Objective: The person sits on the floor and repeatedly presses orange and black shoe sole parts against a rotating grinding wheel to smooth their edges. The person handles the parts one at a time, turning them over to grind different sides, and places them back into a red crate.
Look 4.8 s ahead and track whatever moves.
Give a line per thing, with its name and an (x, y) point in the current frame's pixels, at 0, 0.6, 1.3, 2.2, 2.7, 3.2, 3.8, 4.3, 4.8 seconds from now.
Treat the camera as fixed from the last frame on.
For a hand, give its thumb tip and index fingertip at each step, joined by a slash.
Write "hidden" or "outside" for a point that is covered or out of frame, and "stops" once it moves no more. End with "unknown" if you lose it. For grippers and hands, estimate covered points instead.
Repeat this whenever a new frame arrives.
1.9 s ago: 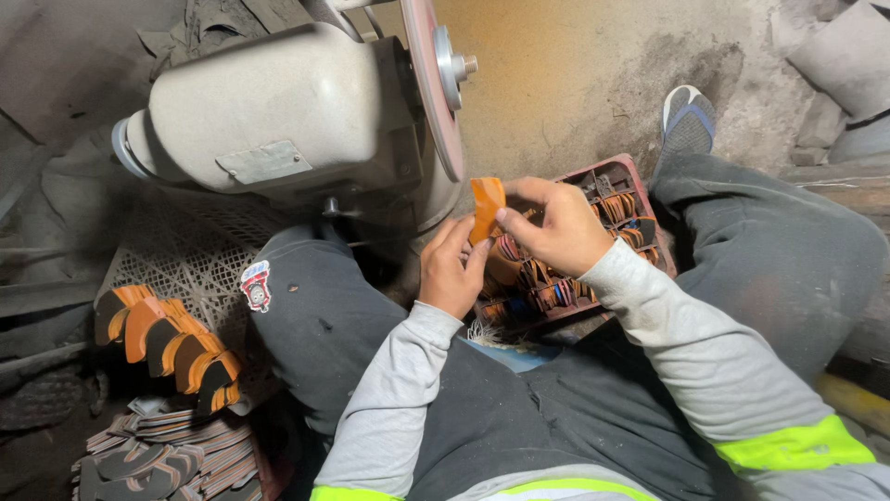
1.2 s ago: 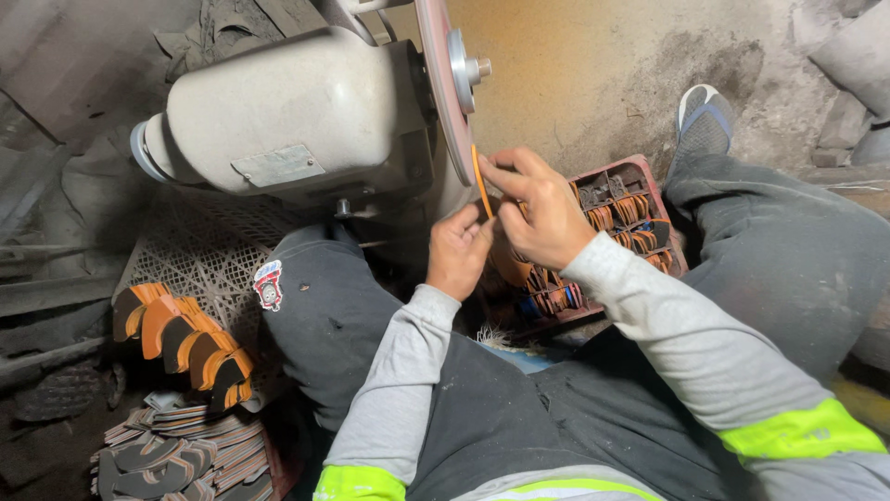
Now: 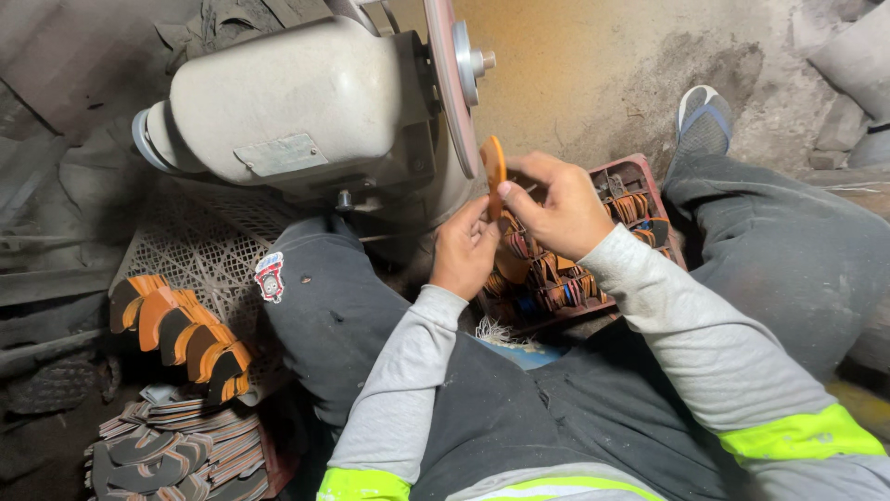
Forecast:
curved orange sole piece: (495, 174) (505, 193) (480, 155) (478, 141) (507, 211) (512, 211) (479, 142) (493, 188) (479, 146)
left hand: (503, 224)/(499, 197) (509, 237)/(498, 213) (488, 202)/(502, 193) (490, 183)/(500, 189) (528, 259)/(518, 246) (519, 244)/(491, 192) (493, 182)/(501, 168) (513, 226)/(502, 198) (486, 191)/(497, 176)
right hand: (509, 191)/(503, 166) (536, 215)/(507, 180) (508, 185)/(484, 138) (504, 176)/(482, 127) (525, 251)/(508, 226) (533, 209)/(530, 178) (516, 168)/(482, 122) (530, 196)/(508, 179) (503, 179)/(477, 135)

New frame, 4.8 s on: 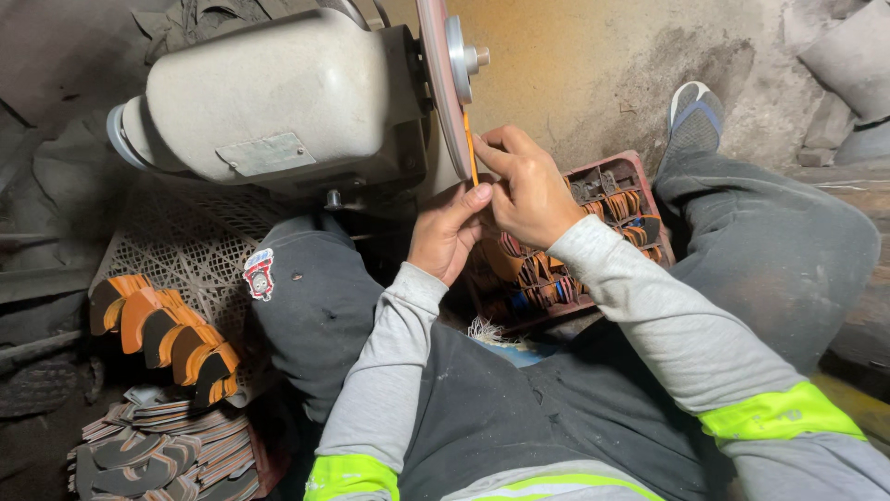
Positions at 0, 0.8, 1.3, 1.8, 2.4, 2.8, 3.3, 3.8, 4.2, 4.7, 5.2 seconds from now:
curved orange sole piece: (471, 149) (470, 158) (496, 227) (504, 177) (478, 157) (471, 154) (497, 190) (475, 144) (476, 177) (483, 179) (482, 197)
left hand: (479, 194)/(490, 179) (481, 201)/(490, 179) (492, 251)/(483, 207) (509, 228)/(493, 205) (491, 201)/(496, 191) (485, 204)/(488, 197) (495, 234)/(486, 216) (482, 185)/(487, 186) (490, 224)/(497, 226) (492, 221)/(491, 215) (494, 241)/(477, 244)
right hand: (495, 182)/(469, 139) (502, 181)/(469, 145) (519, 215)/(515, 217) (513, 196)/(529, 192) (514, 183)/(482, 141) (502, 192)/(474, 141) (520, 205)/(495, 175) (504, 174)/(477, 127) (508, 207)/(480, 167) (519, 199)/(483, 153) (524, 223)/(485, 173)

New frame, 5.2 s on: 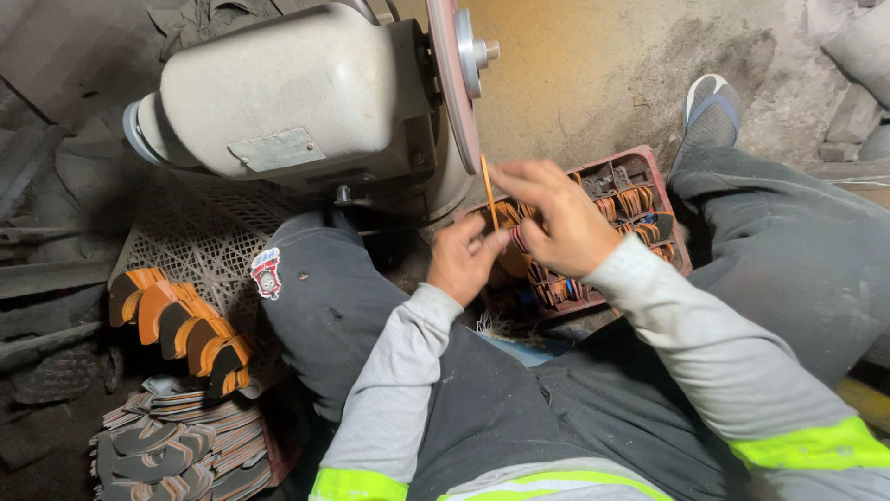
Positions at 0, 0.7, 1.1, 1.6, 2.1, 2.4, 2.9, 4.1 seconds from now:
curved orange sole piece: (489, 193) (494, 181) (529, 227) (555, 237) (562, 243) stops
curved orange sole piece: (515, 263) (515, 263) (515, 263) (515, 263) (492, 239) (492, 229) (509, 168) (496, 151)
left hand: (502, 238)/(485, 241) (500, 224)/(490, 222) (502, 229)/(503, 221) (496, 244)/(488, 225) (495, 243)/(485, 227) (497, 250)/(484, 222) (514, 229)/(513, 195) (501, 202)/(501, 179)
right hand: (533, 220)/(493, 169) (525, 210)/(494, 158) (540, 234)/(543, 220) (568, 243)/(573, 226) (508, 269)/(503, 245) (497, 246)/(512, 228) (503, 203)/(507, 163) (510, 179)/(489, 140)

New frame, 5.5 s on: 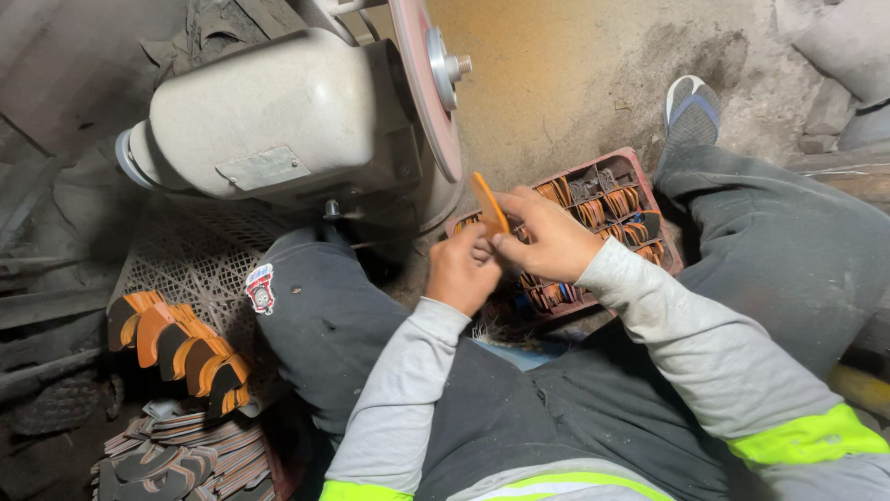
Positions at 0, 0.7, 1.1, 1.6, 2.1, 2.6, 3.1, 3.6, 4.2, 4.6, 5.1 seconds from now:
curved orange sole piece: (491, 202) (475, 161) (465, 157) (468, 159) (491, 192) (466, 159) (465, 162) (493, 194) (561, 240) (554, 248) hidden
orange sole piece with gray patches: hidden hidden hidden hidden (507, 264) (507, 264) (507, 264) (507, 264) (507, 264) (490, 251) (495, 233)
left hand: (507, 247)/(501, 225) (483, 204)/(495, 187) (474, 201)/(491, 186) (479, 199)/(495, 187) (483, 224)/(471, 200) (480, 203)/(488, 193) (476, 205)/(492, 199) (487, 222)/(474, 199) (494, 260)/(483, 229) (491, 259)/(480, 236) (492, 238)/(490, 219)
right hand: (501, 240)/(486, 205) (500, 181)/(482, 146) (499, 183)/(468, 142) (498, 181)/(470, 140) (538, 194)/(509, 185) (505, 187)/(476, 147) (497, 193)/(472, 153) (522, 205)/(501, 178) (567, 234)/(566, 233) (501, 269)/(495, 250) (515, 230)/(518, 215)

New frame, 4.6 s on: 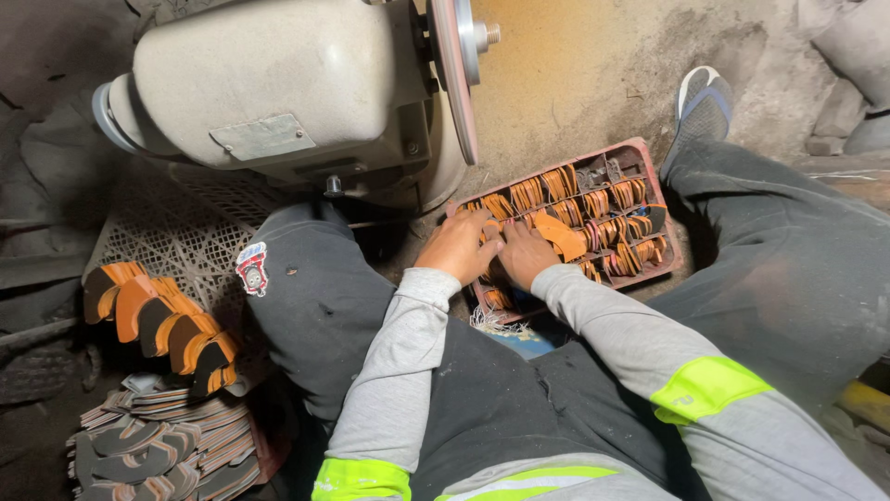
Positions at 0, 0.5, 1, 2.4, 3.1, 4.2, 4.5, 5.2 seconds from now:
orange sole piece with gray patches: (498, 237) (508, 218) (483, 127) (513, 182) (498, 139) (488, 149) (493, 186) (512, 191)
left hand: (497, 245)/(485, 221) (499, 223)/(497, 204) (490, 178)/(495, 164) (527, 239)/(512, 219) (504, 187)/(505, 164) (494, 194)/(503, 168) (500, 220)/(467, 182) (511, 222)/(498, 182)
right hand: (501, 255)/(496, 235) (523, 216)/(526, 200) (498, 155)/(486, 114) (518, 217)/(510, 187) (521, 160)/(499, 130) (516, 175)/(487, 134) (544, 194)/(519, 182) (533, 150)/(511, 170)

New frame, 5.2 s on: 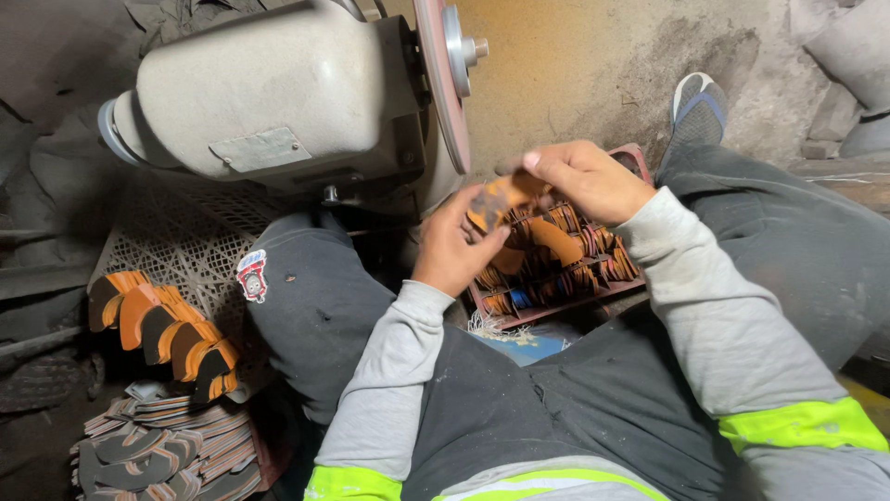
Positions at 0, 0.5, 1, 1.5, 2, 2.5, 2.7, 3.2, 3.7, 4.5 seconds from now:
orange sole piece with gray patches: (498, 200) (508, 167) (470, 144) (496, 192) (472, 144) (498, 201) (495, 221) (547, 235) hidden hidden
curved orange sole piece: (508, 259) (508, 259) (508, 259) (508, 259) (508, 259) (508, 259) (508, 259) (508, 259) (491, 245) (495, 175)
left hand: (504, 231)/(491, 192) (519, 228)/(499, 192) (481, 190)/(485, 170) (487, 233)/(473, 205) (478, 191)/(487, 175) (476, 240)/(475, 210) (492, 232)/(488, 205) (491, 236)/(478, 211) (494, 238)/(480, 213) (506, 225)/(490, 183)
right hand: (522, 160)/(503, 180) (509, 182)/(526, 170) (506, 171)/(471, 116) (535, 211)/(505, 184) (500, 176)/(472, 118) (545, 198)/(525, 156) (532, 227)/(512, 192) (560, 236)/(557, 228) (516, 260)/(514, 243) (504, 205)/(510, 161)

